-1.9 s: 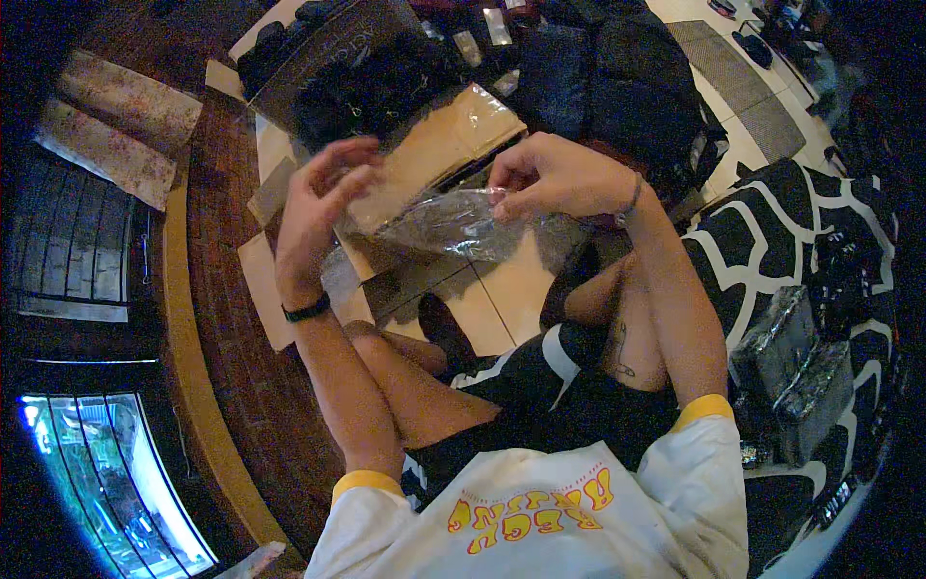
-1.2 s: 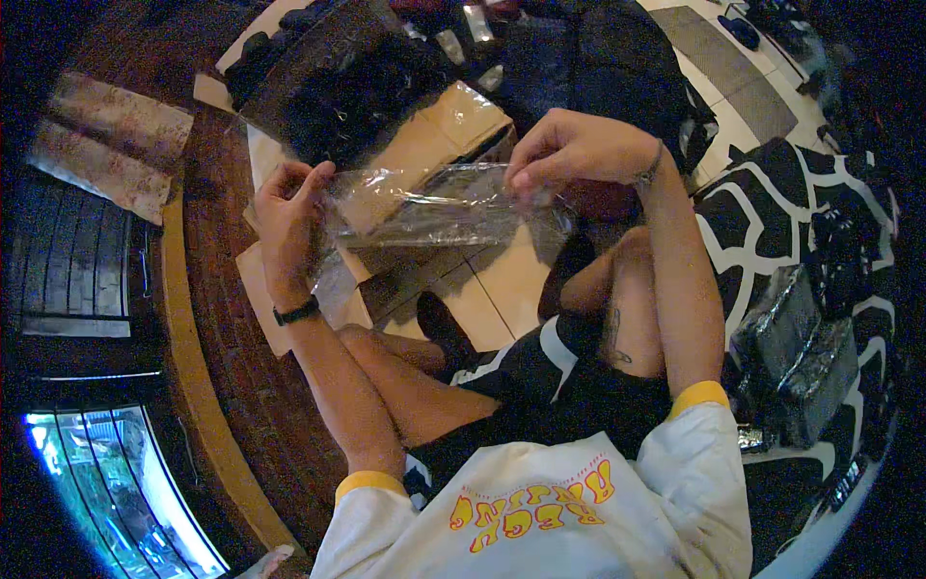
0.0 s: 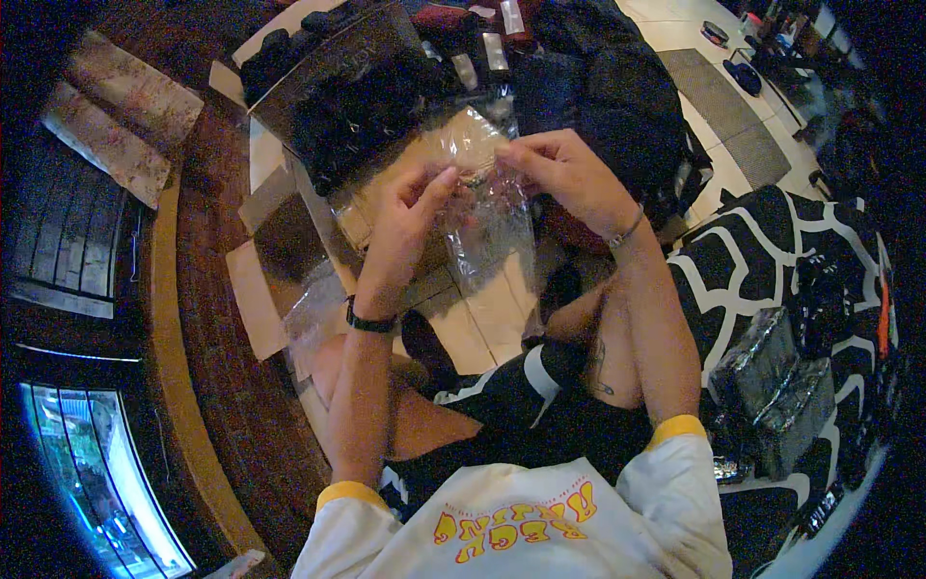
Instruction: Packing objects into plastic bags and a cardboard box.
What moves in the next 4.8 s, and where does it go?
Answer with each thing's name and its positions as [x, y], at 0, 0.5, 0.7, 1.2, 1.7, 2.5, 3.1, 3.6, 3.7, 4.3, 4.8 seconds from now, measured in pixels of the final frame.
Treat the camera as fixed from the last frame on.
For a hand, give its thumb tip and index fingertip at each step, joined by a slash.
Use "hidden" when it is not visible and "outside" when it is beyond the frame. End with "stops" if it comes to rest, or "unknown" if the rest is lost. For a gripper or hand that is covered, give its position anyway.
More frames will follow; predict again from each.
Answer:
small clear plastic bag: [482, 188] [478, 192] [496, 170] [571, 156] [497, 176] [489, 245] [479, 282] [484, 254] [465, 208] [469, 184] [473, 182]
left hand: [446, 167]/[461, 179] [439, 161]/[457, 164] [490, 206]/[495, 213] [522, 256]/[516, 277] [483, 190]/[494, 193] [451, 185]/[464, 175] [419, 185]/[439, 171] [445, 180]/[444, 155] [416, 165]/[422, 137] [429, 179]/[485, 150] [441, 171]/[491, 146]
right hand: [504, 146]/[491, 170] [498, 158]/[493, 161] [526, 126]/[514, 130] [606, 98]/[593, 98] [527, 119]/[529, 123] [503, 174]/[494, 168] [516, 180]/[487, 178] [500, 192]/[503, 181] [502, 180]/[500, 161] [448, 171]/[466, 108] [446, 180]/[465, 120]

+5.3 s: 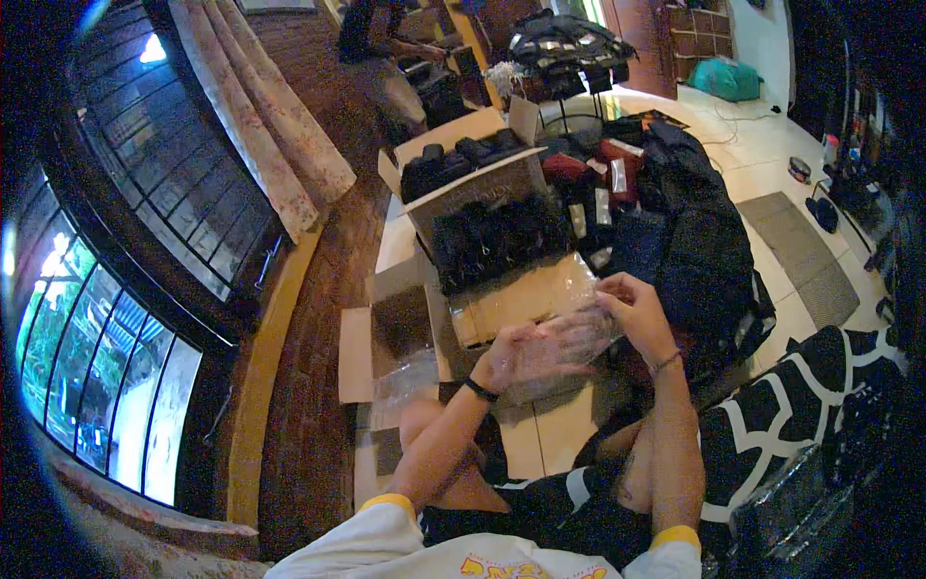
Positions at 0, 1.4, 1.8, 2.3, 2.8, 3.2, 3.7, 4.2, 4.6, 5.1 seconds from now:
small clear plastic bag: [561, 347] [553, 336] [562, 372] [564, 353] [581, 303] [448, 359] [376, 395] [386, 387] [409, 378] hidden
clear pack of plastic bags: [404, 386] [404, 386] [404, 386] [404, 386] [404, 386] [402, 381] [398, 379] [396, 381] [406, 367] [406, 378]
left hand: [535, 324]/[592, 312] [500, 274]/[501, 278] [562, 353]/[562, 358] [513, 377]/[515, 377] [397, 379]/[389, 367] [388, 370]/[386, 368] [389, 370]/[388, 371] [386, 371]/[385, 371] [392, 370]/[390, 370] [377, 370]/[375, 370]
right hand: [600, 293]/[602, 286] [606, 288]/[615, 289] [586, 315]/[590, 310] [603, 325]/[598, 308] [603, 299]/[599, 292] [490, 337]/[476, 332] [412, 373]/[400, 369] [405, 376]/[399, 371] [406, 404]/[407, 402] [391, 399]/[387, 391]

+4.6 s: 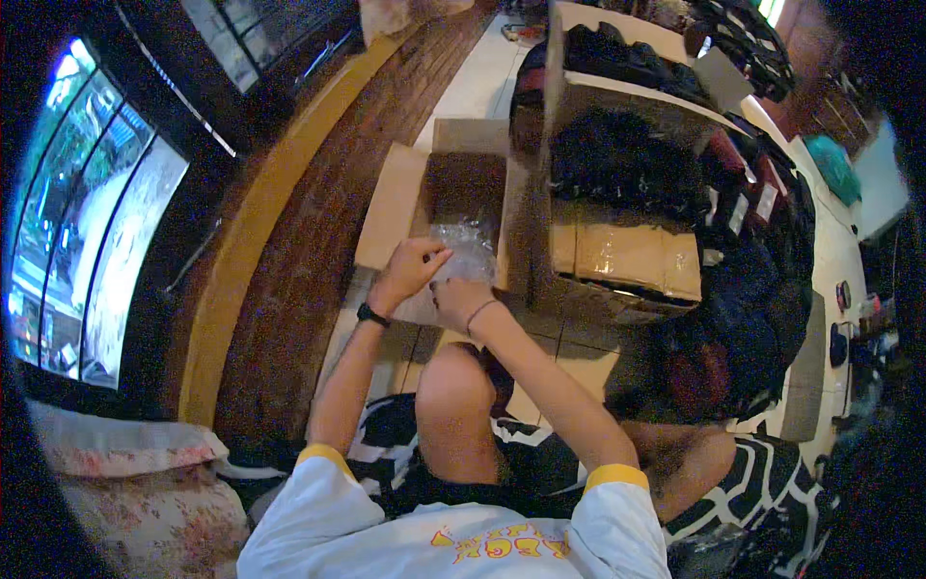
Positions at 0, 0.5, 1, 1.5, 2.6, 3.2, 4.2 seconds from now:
small clear plastic bag: hidden hidden hidden hidden [773, 458] [682, 249] [719, 333]
black zip pouch: hidden hidden hidden hidden [773, 457] [680, 249] [706, 330]
clear pack of plastic bags: [463, 255] [446, 260] [437, 265] hidden hidden hidden [455, 273]
left hand: [450, 255]/[443, 251] [427, 245]/[421, 242] [387, 247]/[401, 229] [568, 256]/[577, 238] [690, 345]/[699, 328] [660, 280]/[651, 241] [689, 293]/[692, 289]
right hand: [446, 299]/[444, 295] [416, 276]/[413, 262] [582, 337]/[579, 323] [740, 448]/[745, 437] [748, 461]/[779, 458] [702, 281]/[709, 276] [777, 330]/[769, 331]

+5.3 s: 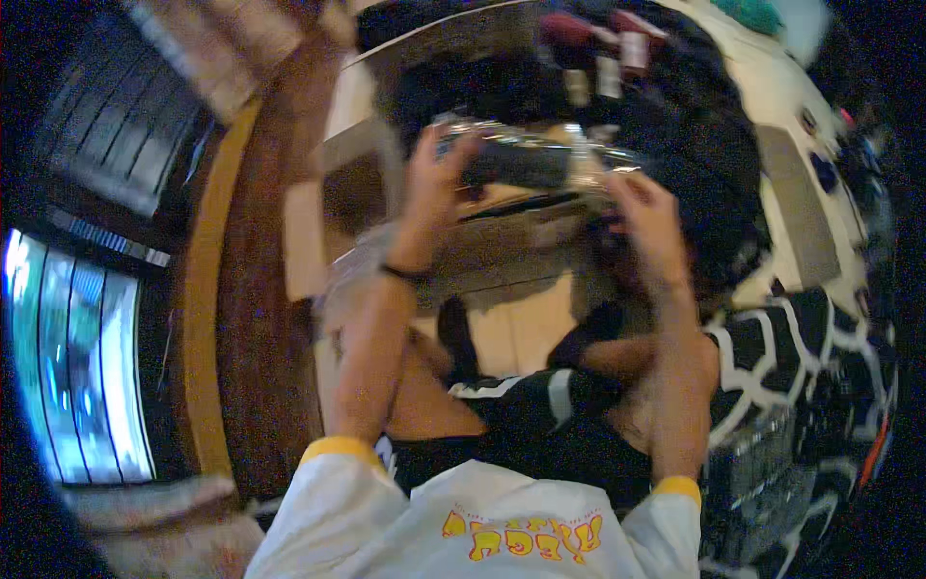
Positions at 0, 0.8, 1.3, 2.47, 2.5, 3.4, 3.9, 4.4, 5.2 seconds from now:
small clear plastic bag: [528, 159] [509, 167] [499, 190] [616, 224] [616, 220] [525, 130] [580, 111] [665, 196] [641, 188]
black zip pouch: [506, 159] [499, 159] [527, 282] [519, 81] [518, 79] [524, 64] hidden hidden hidden
left hand: [473, 131]/[474, 135] [468, 124]/[464, 127] [443, 134]/[462, 148] [527, 163]/[563, 170] [522, 159]/[557, 165] [431, 126]/[481, 122] [468, 138]/[488, 127] [583, 236]/[575, 245] [533, 178]/[551, 212]
right hand: [609, 178]/[603, 184] [596, 201]/[587, 200] [568, 275]/[544, 267] [533, 77]/[511, 79] [534, 73]/[509, 75] [519, 46]/[538, 47] [592, 130]/[573, 131] [705, 175]/[676, 177] [704, 182]/[686, 185]

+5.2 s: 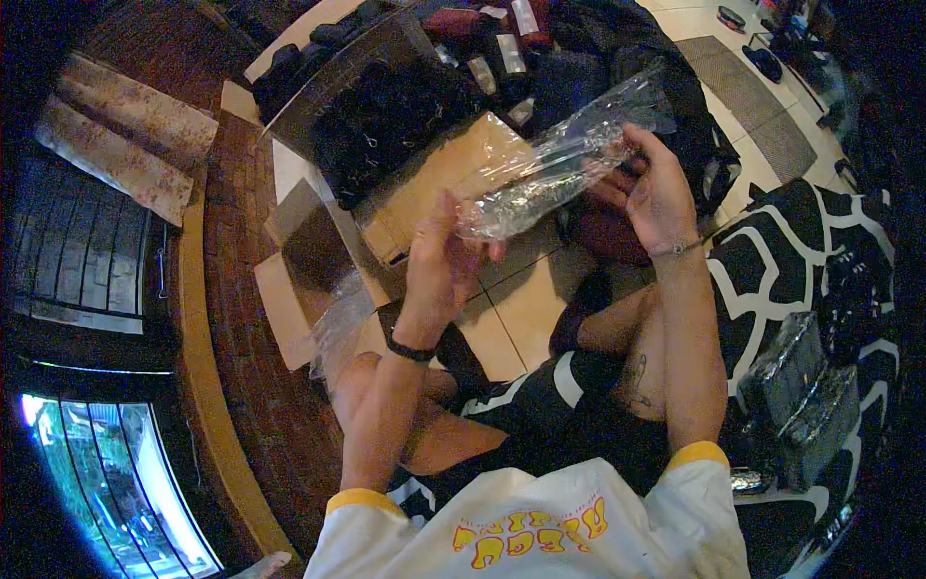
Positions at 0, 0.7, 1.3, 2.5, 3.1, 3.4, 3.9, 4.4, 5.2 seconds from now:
small clear plastic bag: [564, 159] [562, 182] [415, 190] [543, 223] [507, 252] [516, 250] [522, 305] [511, 289] [430, 202]
left hand: [447, 194]/[478, 221] [434, 186]/[457, 203] [390, 169]/[411, 173] [497, 209]/[503, 212] [444, 181]/[471, 190] [451, 189]/[476, 189] [455, 207]/[473, 182] [468, 218]/[467, 201] [424, 217]/[405, 189]
right hand: [632, 125]/[615, 135] [613, 126]/[601, 144] [475, 261]/[474, 235] [557, 144]/[552, 158] [531, 160]/[527, 174] [534, 155]/[534, 170] [543, 199]/[519, 177] [550, 200]/[522, 202] [425, 205]/[448, 158]

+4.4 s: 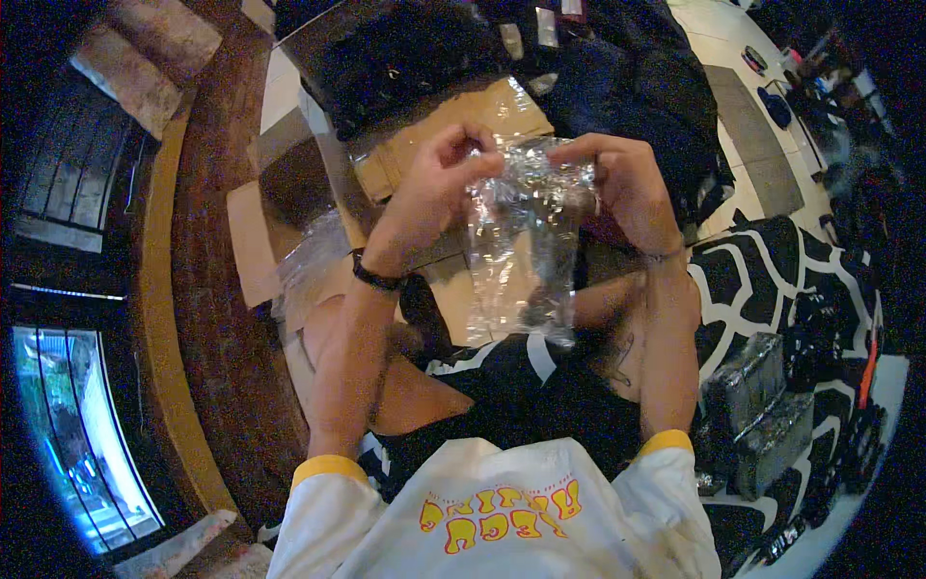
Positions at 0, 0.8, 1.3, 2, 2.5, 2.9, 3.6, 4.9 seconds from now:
small clear plastic bag: [525, 239] [449, 141] [439, 122] [441, 136] [533, 222] [616, 172] [339, 247] [297, 271]
left hand: [497, 158]/[497, 143] [438, 155]/[422, 125] [443, 147]/[426, 115] [433, 137]/[435, 113] [482, 211]/[528, 177] [467, 217]/[467, 183] [278, 253]/[276, 253] [287, 249]/[289, 255]
right hand: [583, 160]/[553, 156] [450, 139]/[480, 101] [419, 140]/[454, 96] [411, 148]/[437, 121] [570, 170]/[560, 150] [692, 148]/[686, 139] [392, 224]/[377, 213] [303, 279]/[307, 272]

